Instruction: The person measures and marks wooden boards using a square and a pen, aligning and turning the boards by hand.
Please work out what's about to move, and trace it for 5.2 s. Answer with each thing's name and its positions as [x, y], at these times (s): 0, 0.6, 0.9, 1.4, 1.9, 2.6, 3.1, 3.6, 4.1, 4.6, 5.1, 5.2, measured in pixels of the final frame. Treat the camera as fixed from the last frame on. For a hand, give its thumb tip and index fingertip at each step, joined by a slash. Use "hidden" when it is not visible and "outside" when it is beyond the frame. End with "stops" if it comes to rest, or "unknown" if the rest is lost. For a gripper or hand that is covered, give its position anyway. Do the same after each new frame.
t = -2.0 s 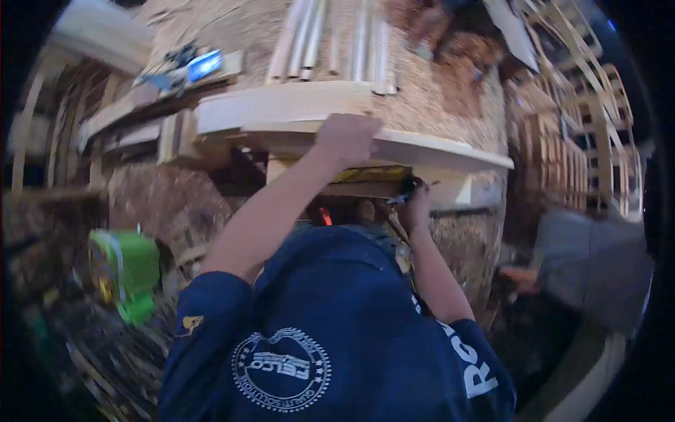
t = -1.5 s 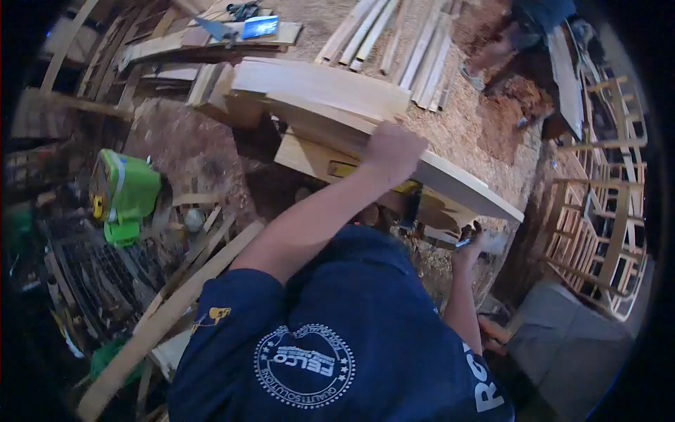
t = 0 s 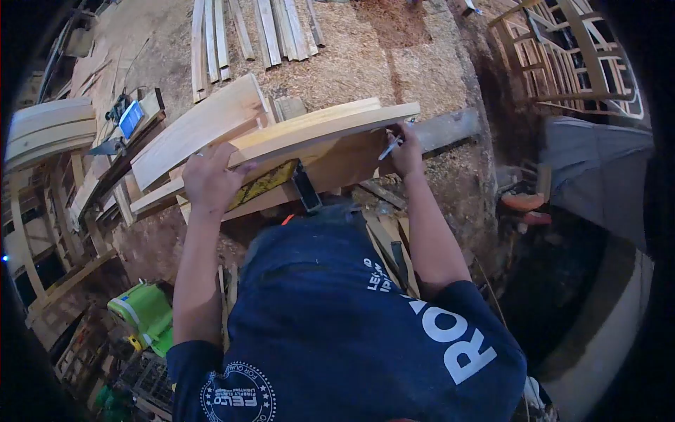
pale curved wooden board: [276, 150] [233, 164] [231, 169] [247, 157] [293, 143] [300, 142] stops
light blue pen: [390, 147] [398, 139] [403, 132] [403, 132] [433, 158] [408, 147] [409, 148] [408, 147] [408, 146] [409, 146] [489, 195] [500, 210]
left hand: [255, 165]/[230, 157] [244, 162]/[227, 150] [250, 168]/[232, 154] [254, 162]/[232, 146] [256, 164]/[231, 152] [259, 160]/[231, 150] [258, 160]/[231, 150] [261, 160]/[232, 151] [259, 160]/[232, 151] [258, 160]/[230, 150] [252, 162]/[225, 146] [251, 161]/[226, 144]
right hand: [389, 136]/[392, 123] [391, 130]/[390, 119] [399, 123]/[395, 113] [395, 126]/[394, 117] [409, 142]/[409, 137] [391, 139]/[391, 131] [391, 139]/[391, 131] [392, 139]/[392, 132] [393, 138]/[392, 131] [394, 139]/[392, 131] [482, 173]/[482, 166] [497, 189]/[498, 182]

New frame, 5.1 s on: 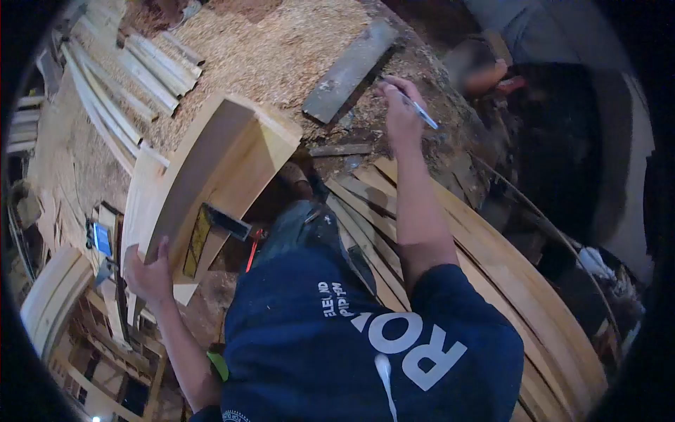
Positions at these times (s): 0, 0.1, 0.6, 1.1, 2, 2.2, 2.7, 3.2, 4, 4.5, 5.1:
pale curved wooden board: [188, 190] [187, 188] [176, 209] [142, 285] [140, 295] [140, 295] [140, 294] [140, 295] [141, 295] [144, 270] [142, 246]
light blue pen: [416, 107] [441, 115] [342, 164] [170, 301] [164, 296] [165, 295] [164, 295] [166, 292] [192, 300] [209, 289] [228, 233]
left hand: [163, 241]/[138, 246] [162, 241]/[136, 244] [142, 290]/[130, 285] [129, 324]/[129, 318] [130, 324]/[129, 317] [129, 325]/[128, 317] [129, 324]/[129, 318] [130, 325]/[129, 318] [131, 327]/[130, 320] [140, 316]/[128, 300] [134, 273]/[124, 263]
right hand: [389, 87]/[385, 79] [422, 93]/[419, 84] [286, 164]/[289, 158] [168, 310]/[163, 303] [158, 300]/[154, 295] [158, 300]/[155, 294] [159, 298]/[153, 296] [160, 296]/[156, 293] [188, 306]/[185, 301] [192, 283]/[190, 274] [221, 236]/[213, 212]

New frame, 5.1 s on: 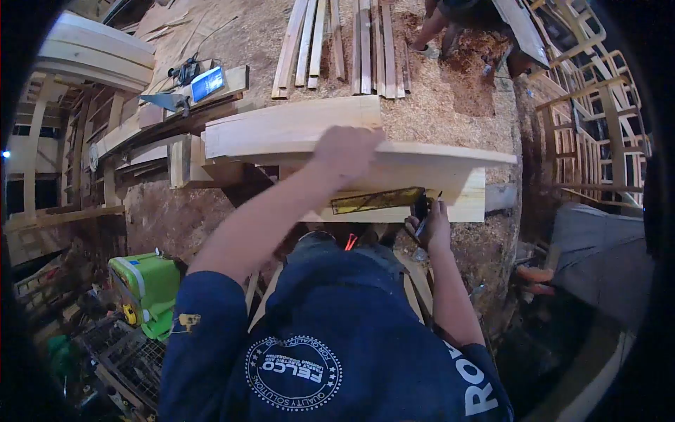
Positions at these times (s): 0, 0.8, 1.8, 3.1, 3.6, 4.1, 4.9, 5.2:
pale curved wooden board: [378, 153] [303, 109] [312, 105] stops
yellow try square with black handle: [392, 198] [379, 223] [398, 153] [473, 162] [460, 200] [462, 188] [467, 177] [467, 177]
light blue pen: [424, 222] [397, 243] [405, 211] [457, 266] [476, 259] [483, 249] [490, 241] [505, 241]
left hand: [372, 159]/[371, 143] [278, 104]/[279, 82] [415, 199]/[411, 178] [474, 208]/[487, 190] [461, 232]/[474, 219] [472, 161]/[463, 157] [472, 159]/[469, 144] [474, 160]/[468, 144]
right hand: [414, 218]/[430, 201] [391, 240]/[408, 229] [391, 200]/[407, 181] [458, 256]/[456, 254] [477, 240]/[474, 235] [474, 238]/[477, 232] [481, 227]/[483, 223] [503, 225]/[498, 220]

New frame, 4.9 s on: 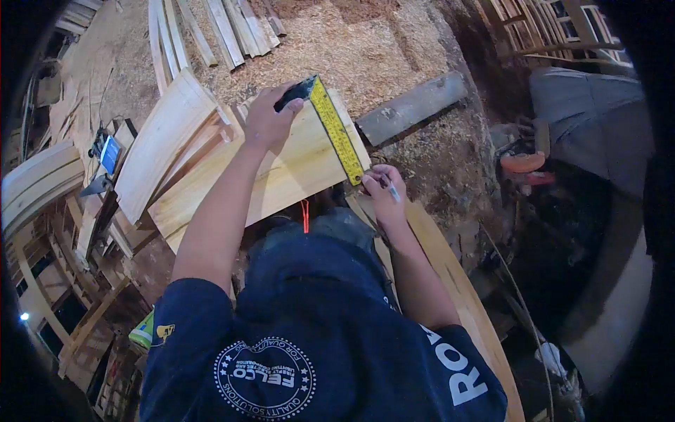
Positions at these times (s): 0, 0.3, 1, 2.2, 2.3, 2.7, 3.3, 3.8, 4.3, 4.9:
yellow try square with black handle: [330, 116] [330, 117] [329, 117] [330, 115] [330, 115] [328, 115] [329, 116] [274, 115] [165, 225] [165, 216]
light blue pen: [391, 189] [410, 186] [383, 144] [393, 186] [397, 192] [358, 77] [395, 192] [417, 176] [192, 199] [166, 169]
left hand: [301, 104]/[292, 85] [303, 103]/[292, 85] [302, 101]/[292, 85] [302, 101]/[290, 86] [302, 101]/[290, 86] [302, 100]/[291, 86] [303, 101]/[291, 88] [237, 114]/[220, 110] [169, 197]/[192, 190] [173, 217]/[154, 207]
right hand: [368, 177]/[373, 169] [397, 166]/[392, 156] [364, 133]/[359, 127] [376, 175]/[372, 166] [379, 182]/[375, 176] [339, 92]/[346, 98] [377, 184]/[375, 179] [395, 156]/[388, 150] [172, 203]/[180, 192] [164, 182]/[166, 174]

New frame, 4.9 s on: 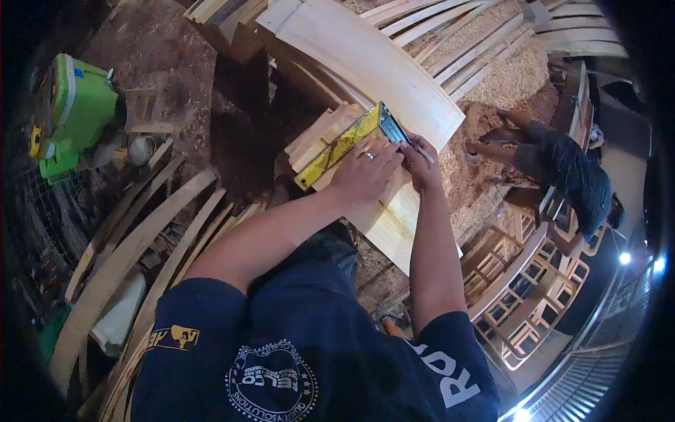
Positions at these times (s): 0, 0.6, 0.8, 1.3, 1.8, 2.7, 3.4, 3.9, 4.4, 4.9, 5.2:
yellow try square with black handle: [352, 135] [347, 136] [347, 136] [347, 136] [330, 152] [336, 146] [340, 144] [348, 135] [378, 104] [399, 83] [399, 83]
light blue pen: [421, 151] [418, 151] [418, 151] [417, 152] [367, 124] [352, 115] [379, 92] [397, 83] [433, 131] [461, 164] [446, 258]
left hand: [388, 180]/[399, 153] [389, 171]/[396, 140] [389, 172]/[396, 141] [389, 172]/[395, 141] [364, 147]/[383, 134] [389, 172]/[394, 142] [386, 171]/[391, 142] [387, 170]/[391, 141] [357, 164]/[351, 124] [351, 164]/[345, 118] [352, 164]/[347, 119]
right hand: [402, 142]/[403, 136] [400, 136]/[399, 131] [400, 138]/[399, 132] [400, 139]/[399, 133] [345, 135]/[345, 133] [357, 116]/[357, 111] [356, 108]/[357, 105] [377, 94]/[375, 91] [418, 119]/[413, 118] [456, 149]/[457, 153] [447, 250]/[457, 260]

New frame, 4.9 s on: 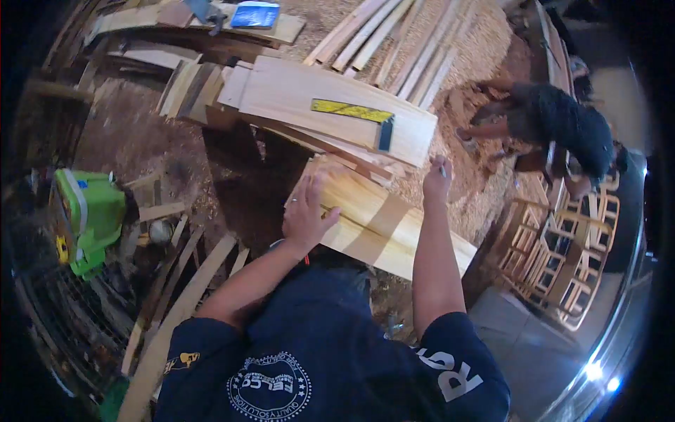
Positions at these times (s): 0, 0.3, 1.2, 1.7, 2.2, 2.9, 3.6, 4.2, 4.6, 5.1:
light blue pen: [443, 170] [459, 259] [435, 253] [383, 243] [162, 114] [102, 152] [206, 184] [197, 186] [203, 189] [287, 284]
yellowish flat board with dark streak: [380, 222] [391, 231] [347, 207] [246, 172] [186, 159] [108, 139] [143, 103] [159, 86] [172, 90] [172, 90]
left hand: [336, 211]/[316, 175] [336, 211]/[317, 176] [265, 158]/[254, 160] [169, 115]/[178, 125] [135, 157]/[147, 158] [108, 140]/[114, 148] [137, 104]/[140, 104] [160, 84]/[164, 82] [160, 105]/[164, 100] [181, 103]/[184, 97]
right hand: [433, 158]/[437, 160] [459, 251]/[471, 257] [435, 247]/[444, 255] [349, 218]/[360, 219] [138, 123]/[161, 115] [98, 153]/[103, 144] [194, 181]/[209, 180] [186, 179]/[204, 184] [195, 178]/[209, 181] [277, 275]/[280, 278]

